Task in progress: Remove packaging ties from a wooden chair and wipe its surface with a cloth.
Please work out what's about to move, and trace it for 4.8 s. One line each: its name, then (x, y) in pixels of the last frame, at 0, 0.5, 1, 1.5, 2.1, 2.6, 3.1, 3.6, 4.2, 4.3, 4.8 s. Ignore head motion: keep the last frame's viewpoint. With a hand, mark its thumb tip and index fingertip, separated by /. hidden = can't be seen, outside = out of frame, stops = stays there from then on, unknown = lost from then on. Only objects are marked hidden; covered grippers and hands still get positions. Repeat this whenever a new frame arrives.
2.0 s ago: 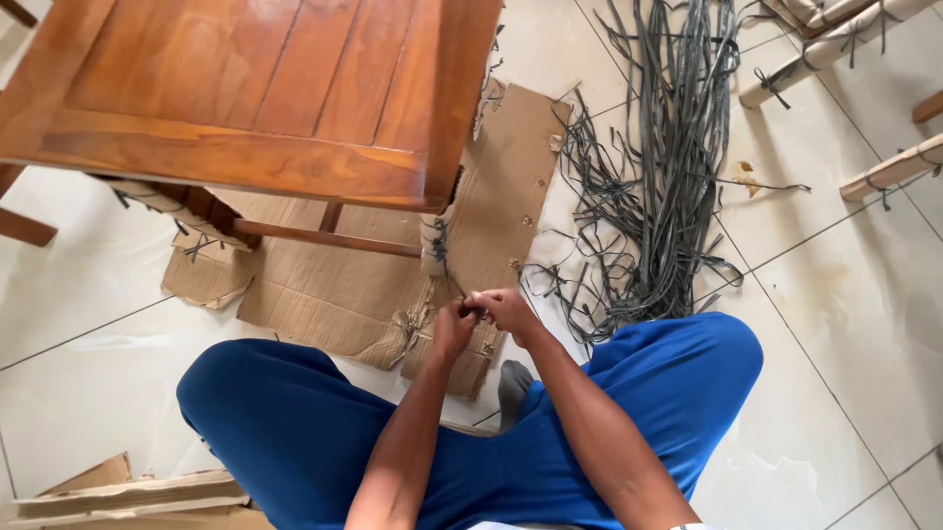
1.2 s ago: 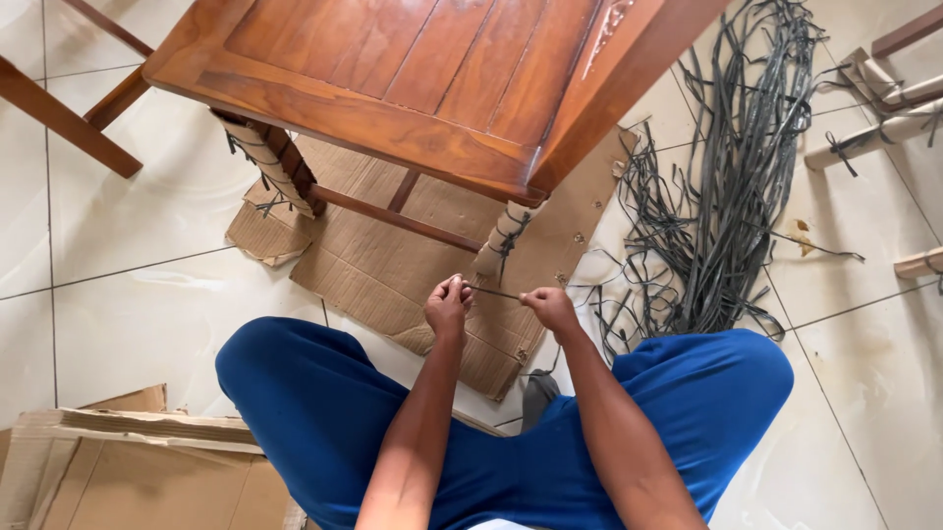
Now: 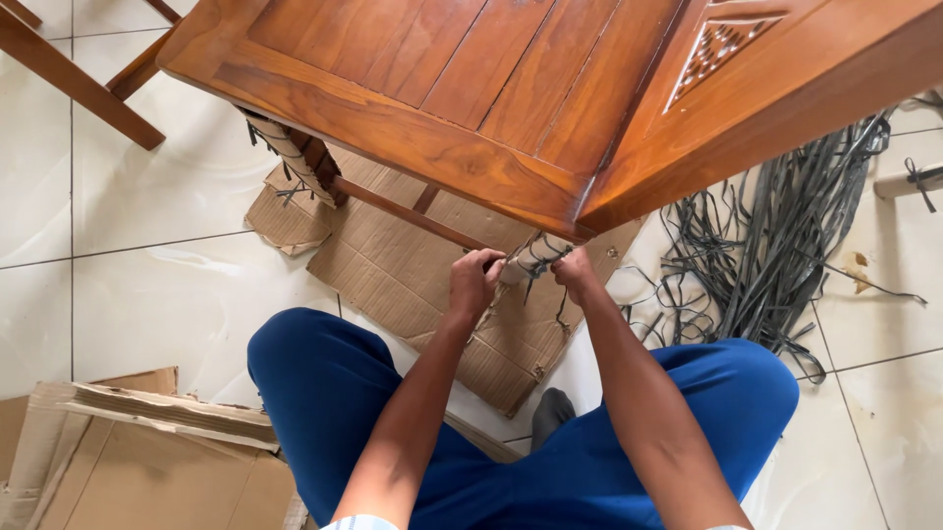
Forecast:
black rubber tie strip: (560, 294) (521, 309) (513, 313) (512, 317) (505, 325) (503, 299) (505, 296) (504, 291) stops
left hand: (503, 264)/(506, 256) (502, 295)/(504, 288) (507, 313)/(508, 307) (508, 312)/(507, 307) (511, 315)/(508, 309) (508, 311)/(507, 305) (501, 313)/(501, 296) (500, 294)/(497, 296) (499, 286)/(501, 284) (500, 285)/(502, 283) (505, 301)/(504, 289)
right hand: (549, 255)/(552, 252) (545, 280)/(542, 277) (520, 310)/(521, 307) (521, 334)/(516, 325) (504, 345)/(501, 339) (508, 300)/(513, 289) (514, 293)/(510, 284) (513, 297)/(509, 292) stops

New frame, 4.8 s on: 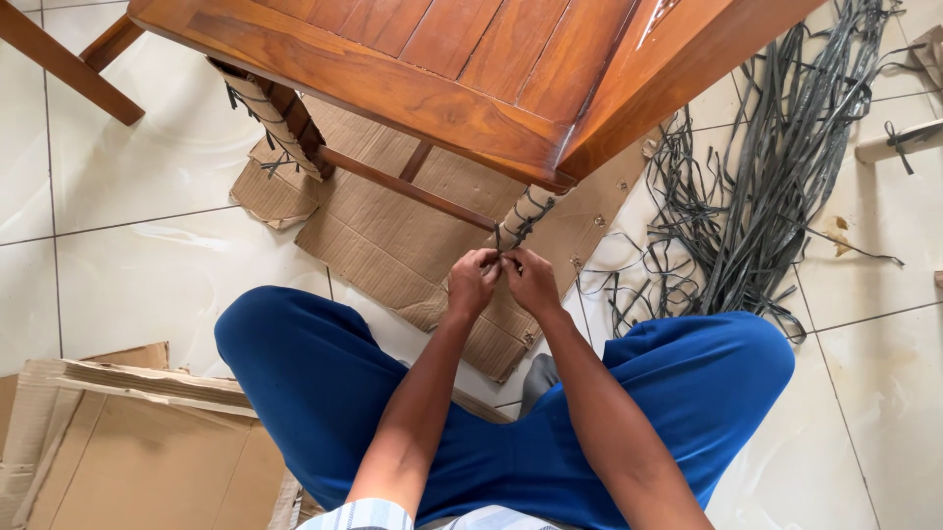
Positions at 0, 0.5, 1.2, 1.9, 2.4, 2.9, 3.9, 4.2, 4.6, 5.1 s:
black rubber tie strip: (500, 252) (504, 256) (511, 252) (516, 249) (514, 266) (512, 261) stops
left hand: (500, 267)/(500, 256) (505, 271)/(501, 271) (487, 266)/(487, 264) (490, 276)/(501, 263) (509, 273)/(512, 266) (507, 275)/(511, 268) (476, 243)/(495, 254) (503, 254)/(502, 254) stops
right hand: (504, 262)/(503, 259) (515, 266)/(515, 260) (532, 251)/(537, 249) (535, 255)/(538, 252) (505, 274)/(503, 279) (512, 261)/(512, 259) stops

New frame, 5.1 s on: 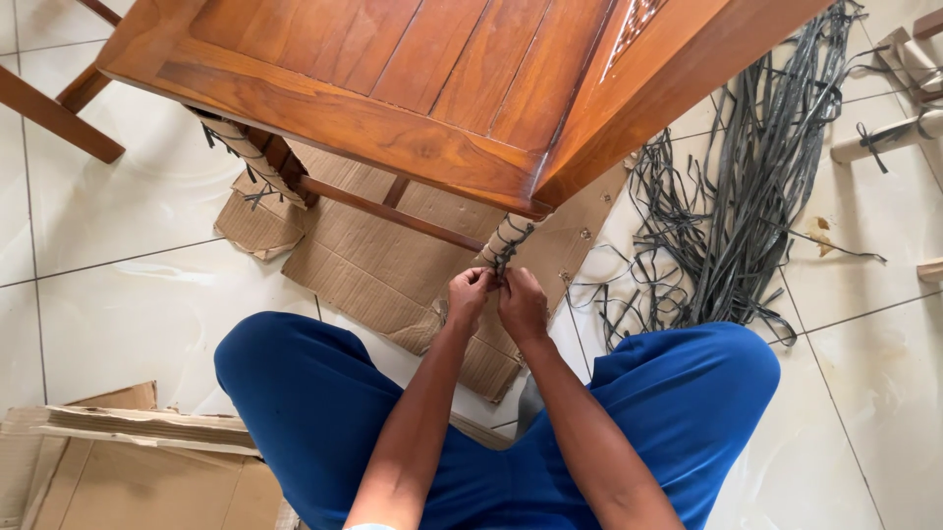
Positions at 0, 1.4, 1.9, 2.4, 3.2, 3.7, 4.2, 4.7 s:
left hand: (492, 272)/(494, 272) (487, 278)/(486, 277) (488, 279)/(485, 278) (490, 278)/(486, 281) (493, 304)/(493, 295) (506, 315)/(504, 309) stops
right hand: (502, 282)/(501, 281) (510, 266)/(509, 270) (507, 262)/(508, 268) (517, 259)/(517, 264) (565, 248)/(561, 235) (554, 305)/(557, 300) (572, 315)/(572, 300) (555, 313)/(556, 295)

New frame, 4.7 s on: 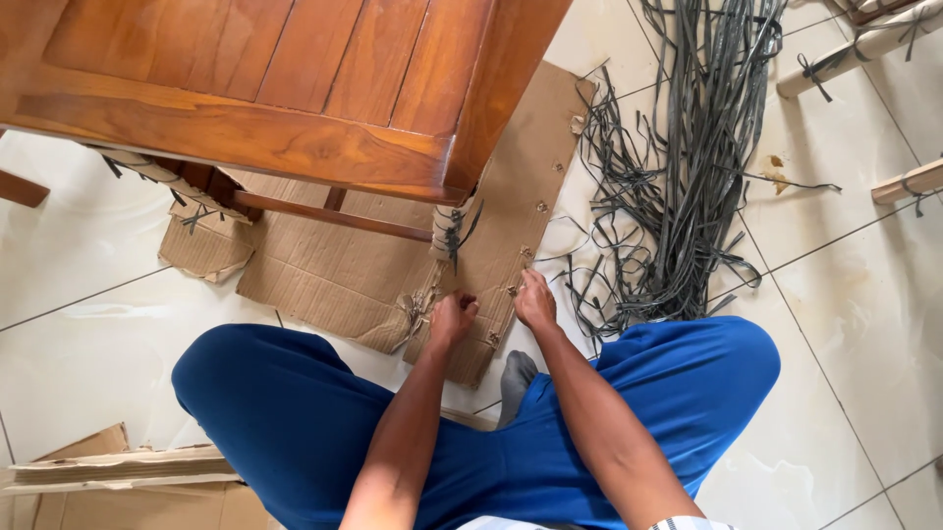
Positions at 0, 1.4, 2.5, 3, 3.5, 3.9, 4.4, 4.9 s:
black rubber tie strip: (554, 256) (529, 230) (447, 291) (477, 286) (446, 272) (438, 246) stops
left hand: (475, 306)/(473, 300) (465, 303)/(465, 296) (432, 286)/(432, 274) (450, 285)/(453, 293) (456, 282)/(457, 284) (417, 250)/(422, 247) (418, 254)/(407, 214) (425, 244)/(423, 246)
right hand: (523, 290)/(522, 272) (522, 287)/(519, 269) (455, 316)/(458, 320) (507, 259)/(510, 263) (443, 266)/(449, 274) (476, 248)/(482, 253) (514, 217)/(516, 223) (487, 212)/(491, 217)

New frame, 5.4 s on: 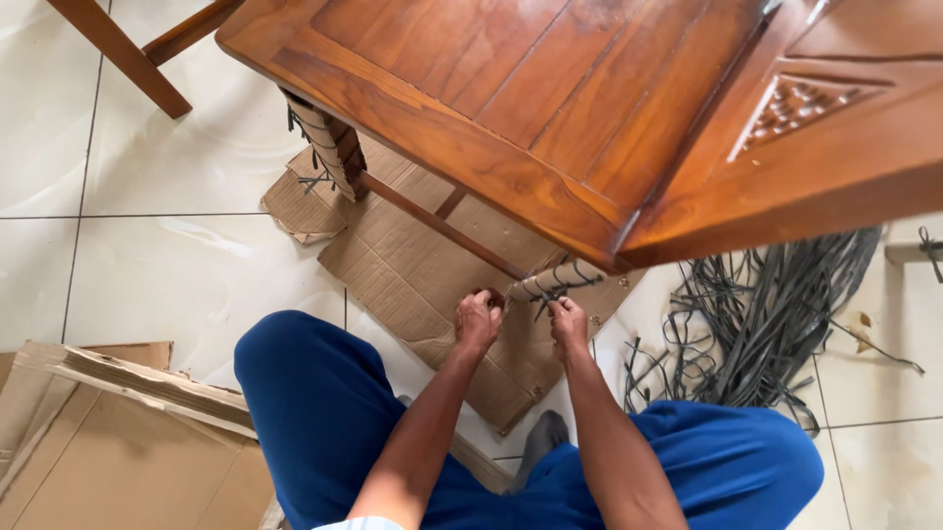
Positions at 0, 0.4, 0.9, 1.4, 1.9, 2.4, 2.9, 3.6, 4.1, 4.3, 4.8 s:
black rubber tie strip: (520, 299) (518, 330) (506, 337) (511, 341) (514, 325) (512, 323) (513, 315) (515, 312) (517, 314) (518, 309) (520, 306)
left hand: (501, 307)/(496, 299) (506, 324)/(503, 323) (510, 328)/(505, 324) (513, 332)/(507, 326) (510, 335)/(510, 327) (503, 332)/(507, 324) (511, 310)/(509, 306) (507, 319)/(516, 305) (502, 326)/(510, 321) (493, 319)/(498, 312) (497, 315)/(503, 307)
right hand: (552, 303)/(550, 304) (539, 331)/(538, 329) (510, 357)/(509, 347) (510, 356)/(512, 356) (517, 319)/(520, 315) (521, 329)/(514, 322) (521, 323)/(515, 320) (521, 312)/(517, 317) (523, 327)/(521, 320) (542, 321)/(546, 322) (546, 316)/(551, 320)

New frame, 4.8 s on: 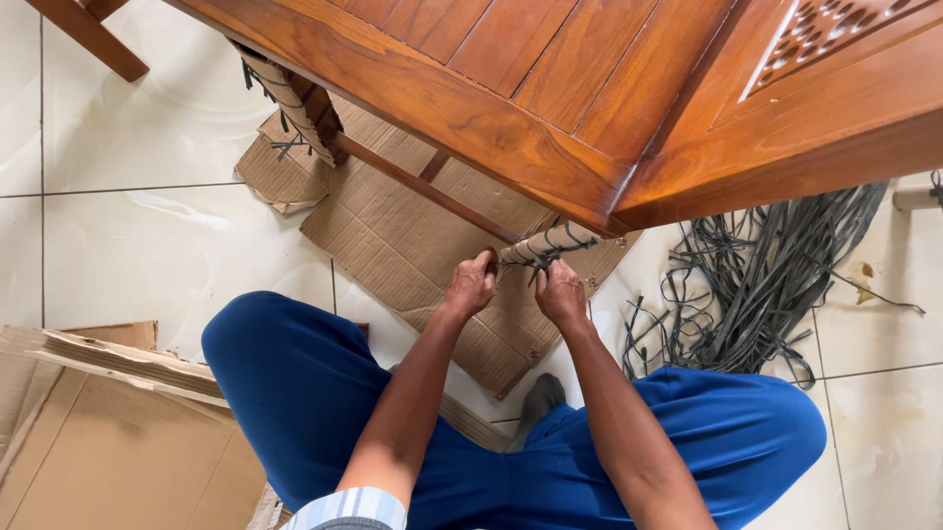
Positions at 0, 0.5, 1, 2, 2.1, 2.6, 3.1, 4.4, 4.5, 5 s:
left hand: (489, 275)/(496, 266) (482, 274)/(488, 268) (491, 288)/(496, 285) (503, 266)/(504, 264) (502, 262)/(503, 261) (503, 260)/(505, 262) (502, 263)/(503, 263) (501, 272)/(500, 266) (501, 268)/(502, 263) (474, 251)/(469, 245)
right hand: (540, 274)/(546, 277) (542, 274)/(545, 279) (524, 278)/(521, 269) (513, 277)/(511, 272) (515, 278)/(512, 275) (515, 269)/(515, 266) (508, 274)/(505, 266) (511, 275)/(510, 275) (510, 279)/(510, 279) (576, 260)/(573, 265)

